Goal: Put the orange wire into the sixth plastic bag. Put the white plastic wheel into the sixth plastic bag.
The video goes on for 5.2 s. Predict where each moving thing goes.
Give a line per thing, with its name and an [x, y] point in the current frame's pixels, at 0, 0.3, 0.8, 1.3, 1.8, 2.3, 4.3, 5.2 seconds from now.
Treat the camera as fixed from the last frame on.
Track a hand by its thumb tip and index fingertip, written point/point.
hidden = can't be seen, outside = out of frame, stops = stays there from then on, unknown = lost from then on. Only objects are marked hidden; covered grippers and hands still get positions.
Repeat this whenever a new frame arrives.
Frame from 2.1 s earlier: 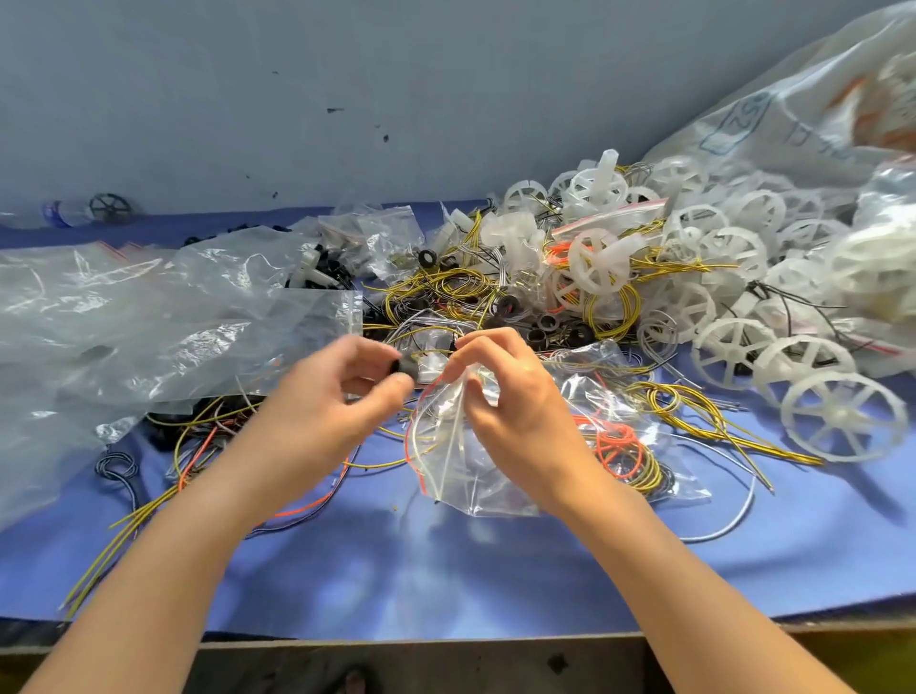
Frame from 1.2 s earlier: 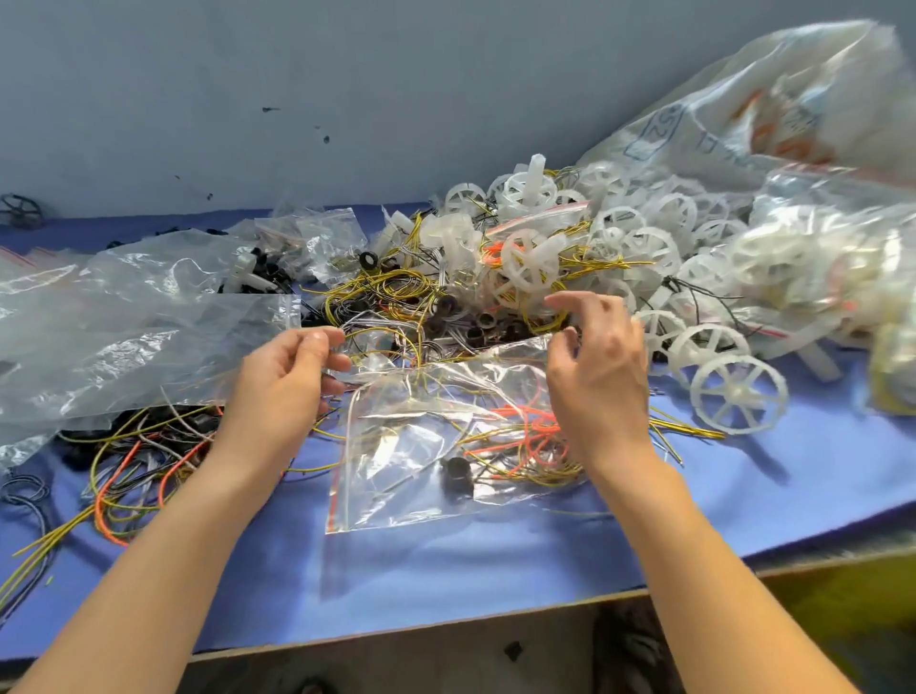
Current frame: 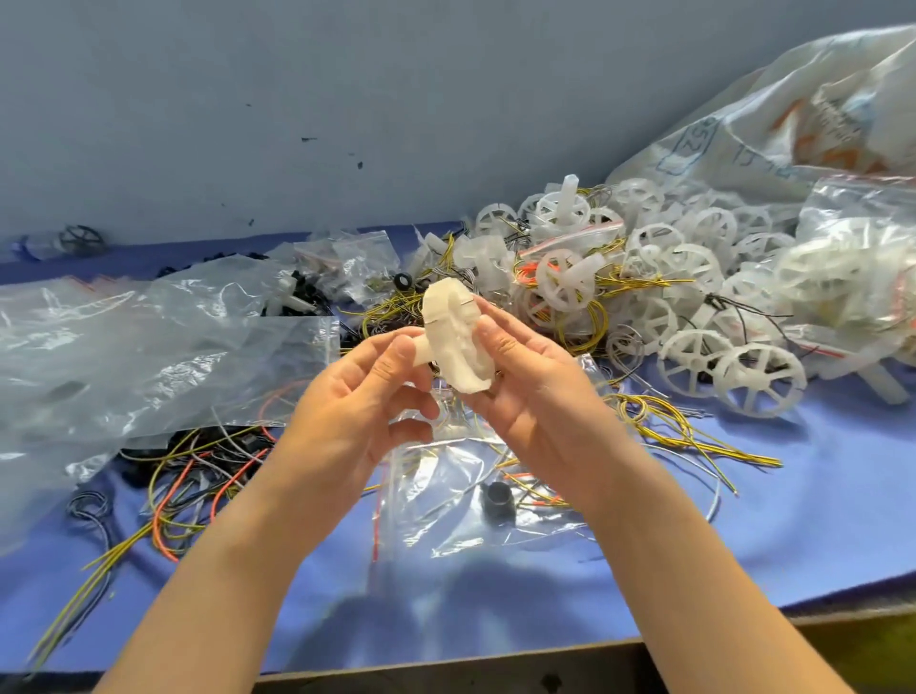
clear zip bag with red strip: [494, 486] [494, 486] [481, 455] [476, 437] [483, 433] [506, 434] [487, 463] [504, 475]
small black ring: [497, 504] hidden hidden hidden hidden hidden [501, 502] [524, 502]
white plastic wheel: [457, 336] [305, 384] [387, 448] [398, 423] [389, 411] hidden hidden [581, 406]
left hand: [414, 341]/[435, 345] [294, 389]/[276, 408] [359, 420]/[381, 439] [369, 416]/[383, 407] [393, 405]/[416, 423] [425, 427]/[449, 427] [453, 424]/[479, 416] [360, 377]/[357, 347]
right hand: [474, 323]/[455, 295] [424, 426]/[354, 418] [422, 401]/[409, 404] [438, 405]/[421, 354] [399, 421]/[381, 420] [406, 445]/[374, 414] [505, 380]/[485, 377] [546, 297]/[542, 283]

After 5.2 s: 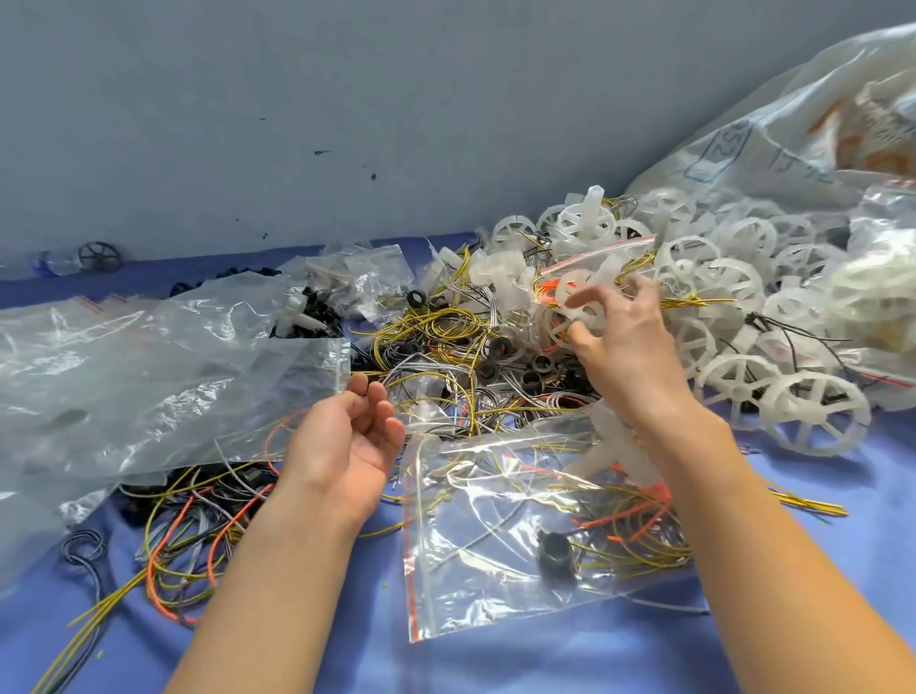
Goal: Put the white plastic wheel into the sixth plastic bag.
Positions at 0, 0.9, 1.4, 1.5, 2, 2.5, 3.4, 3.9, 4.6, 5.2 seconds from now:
clear zip bag with red strip: [537, 522] [537, 522] [537, 522] [537, 522] [527, 501] [529, 524] [517, 512] [531, 514] [566, 513] [554, 512]
small black ring: [555, 557] [555, 557] [545, 562] [543, 563] [532, 568] [528, 560] [523, 548] hidden hidden hidden
white plastic wheel: [618, 446] [618, 446] [618, 446] [618, 446] [608, 449] [596, 451] [574, 428] [597, 436] [639, 449] [662, 452]
white plastic wheel: [584, 298] [447, 361] [352, 439] [323, 450] [424, 491] [466, 479] [535, 460] [547, 470] hidden hidden
left hand: [374, 407]/[370, 377] [443, 353]/[451, 372] [314, 422]/[336, 456] [301, 439]/[319, 455] [402, 458]/[417, 490] unknown
right hand: [575, 320]/[571, 304] [441, 364]/[443, 331] [402, 437]/[369, 384] [440, 478]/[371, 483] [440, 429]/[410, 444] [401, 477]/[380, 498] [560, 428]/[541, 407] [559, 430]/[520, 393] [440, 492]/[428, 489] [448, 470]/[392, 451]

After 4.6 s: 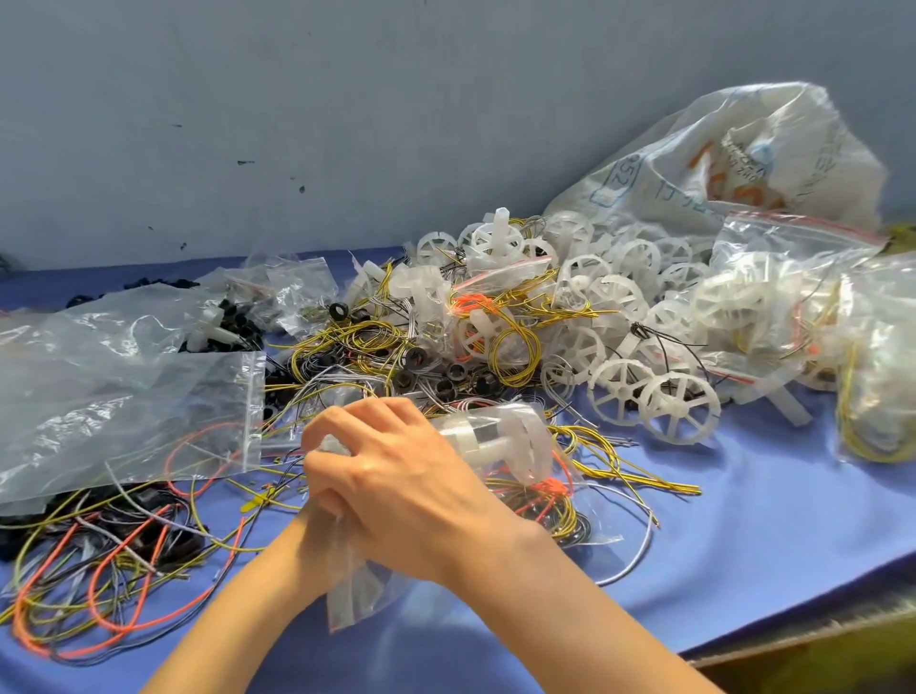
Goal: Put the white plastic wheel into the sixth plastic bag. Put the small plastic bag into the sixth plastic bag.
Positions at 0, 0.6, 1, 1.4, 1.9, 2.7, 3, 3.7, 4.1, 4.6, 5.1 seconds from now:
clear zip bag with red strip: [465, 508] [455, 508] [442, 507] stops
right hand: [340, 495]/[327, 493] [346, 473]/[289, 458] [377, 411]/[332, 392] [449, 351]/[417, 328] [584, 339]/[568, 325] [492, 355]/[482, 364] [491, 360]/[476, 367] [440, 341]/[427, 343] [431, 355]/[417, 357] [463, 341]/[443, 347] [463, 328]/[445, 330]

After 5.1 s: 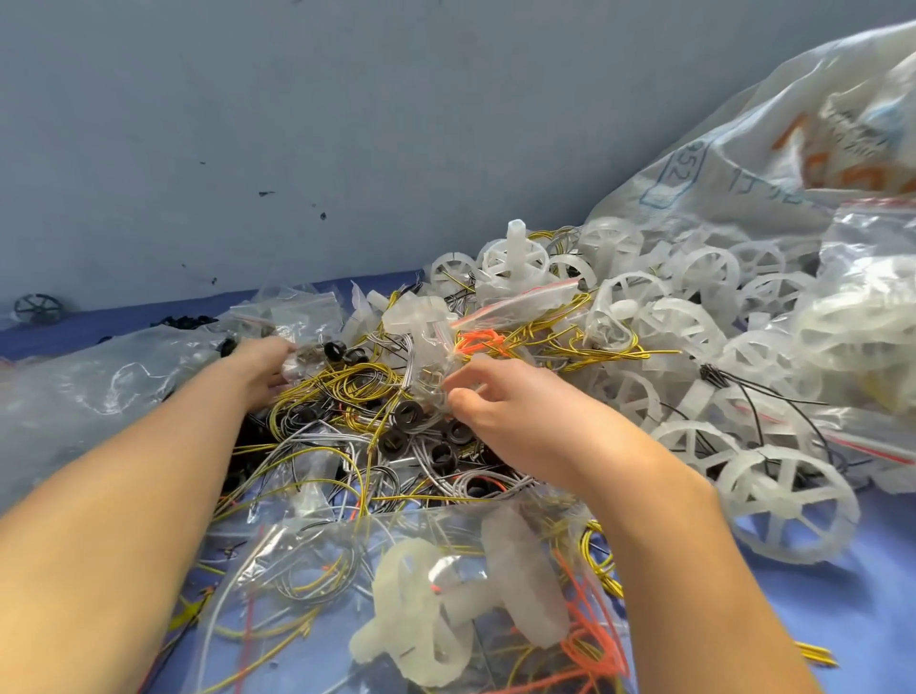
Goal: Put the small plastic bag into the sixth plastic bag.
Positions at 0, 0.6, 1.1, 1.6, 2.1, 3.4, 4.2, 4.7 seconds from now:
small bag of metal parts: [301, 323] [281, 328] [289, 316] [353, 369] [315, 472] [279, 472] [286, 482] [301, 501]
left hand: [295, 353]/[294, 351] [261, 358]/[257, 365] [266, 313]/[279, 316] [250, 320]/[291, 331] [268, 518]/[320, 482] [180, 546]/[259, 507] [241, 517]/[243, 510] [225, 554]/[288, 465]
right hand: [452, 385]/[434, 385] [463, 398]/[440, 402] [442, 368]/[434, 345] [345, 345]/[345, 351] [282, 512]/[261, 501] [193, 569]/[200, 534] [192, 593]/[226, 493] [233, 529]/[260, 498]

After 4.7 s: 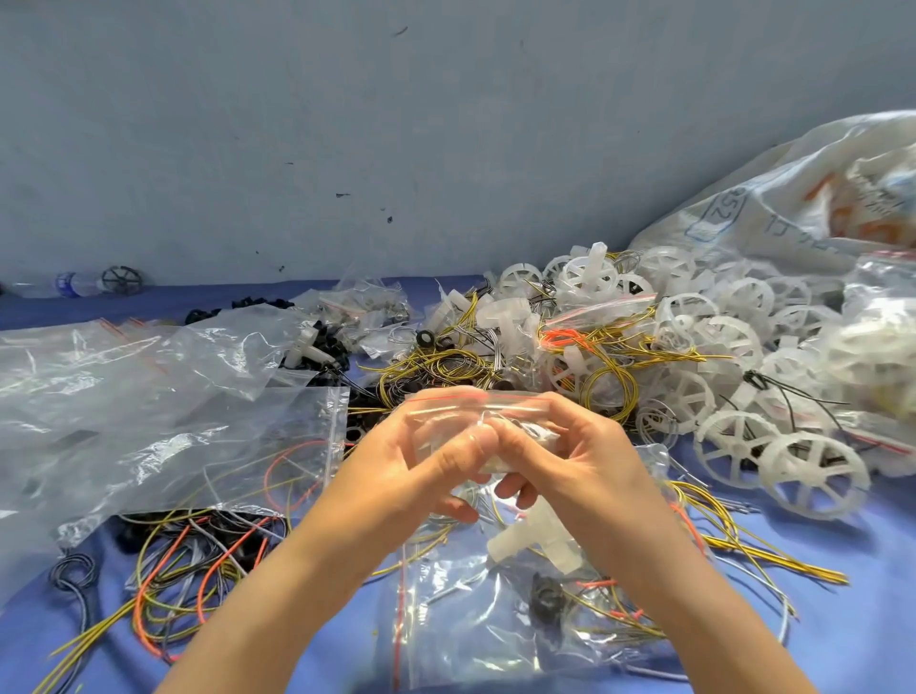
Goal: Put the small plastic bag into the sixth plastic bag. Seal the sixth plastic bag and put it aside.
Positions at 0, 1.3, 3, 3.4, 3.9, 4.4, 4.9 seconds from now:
clear zip bag with red strip: [522, 587] [522, 587] [571, 597] [539, 592] [520, 446] [499, 382] [511, 335]
white plastic wheel: [615, 506] [615, 506] [626, 504] [619, 500] [609, 494] [554, 519] [580, 464]
white plastic wheel: [547, 532] [547, 532] hidden hidden [567, 476] [507, 475] [526, 433]
small bag of metal parts: [479, 432] [340, 498] [517, 614] [544, 621] [479, 497] [426, 448] [440, 403]
left hand: [492, 440]/[489, 402] [304, 509]/[317, 489] [448, 528]/[474, 515] [404, 512]/[427, 548] [396, 453]/[402, 452] [367, 257]/[341, 212] [357, 244]/[370, 225]
right hand: [486, 429]/[483, 418] [575, 404]/[548, 388] [446, 479]/[412, 433] [407, 485]/[451, 502] [521, 302]/[519, 316] [605, 240]/[592, 252] [615, 197]/[596, 215]

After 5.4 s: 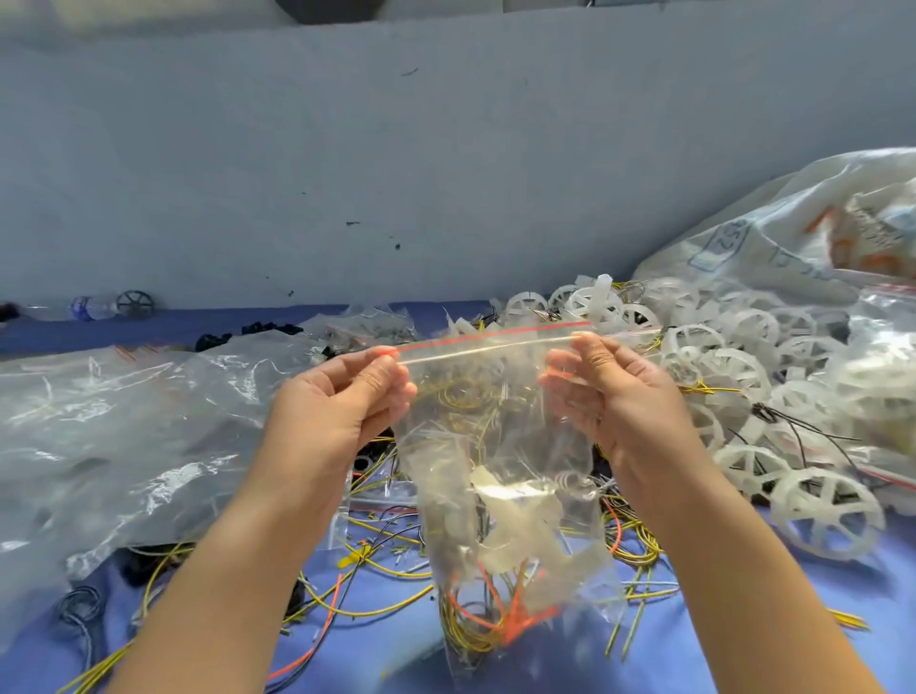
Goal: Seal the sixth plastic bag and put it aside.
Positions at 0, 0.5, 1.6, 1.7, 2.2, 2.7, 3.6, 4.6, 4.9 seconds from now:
clear zip bag with red strip: [501, 486] [509, 489] [517, 504] [517, 508] [514, 512] [501, 521] [490, 522] [481, 528] [482, 522]
white plastic wheel: [565, 575] [567, 576] [581, 587] [581, 588] [577, 591] [566, 583] [563, 598] [551, 588] [558, 596]
white plastic wheel: [515, 524] [517, 527] [537, 542] [537, 542] [531, 543] [516, 545] [501, 559] [489, 563] [494, 565]
small bag of metal parts: [447, 508] [448, 504] [468, 526] [468, 526] [462, 527] [444, 530] [425, 553] [412, 567] [416, 564]
left hand: [391, 360]/[398, 354] [409, 366]/[423, 367] [453, 374]/[470, 338] [459, 373]/[470, 340] [456, 378]/[458, 379] [464, 391]/[465, 395] [466, 389]/[470, 394] [476, 373]/[480, 387] [469, 379]/[473, 392]
right hand: [578, 334]/[563, 340] [544, 340]/[528, 356] [469, 388]/[469, 359] [476, 380]/[475, 370] [489, 370]/[477, 373] [482, 385]/[476, 382] [497, 363]/[482, 353] [480, 370]/[465, 368] [493, 359]/[479, 358]

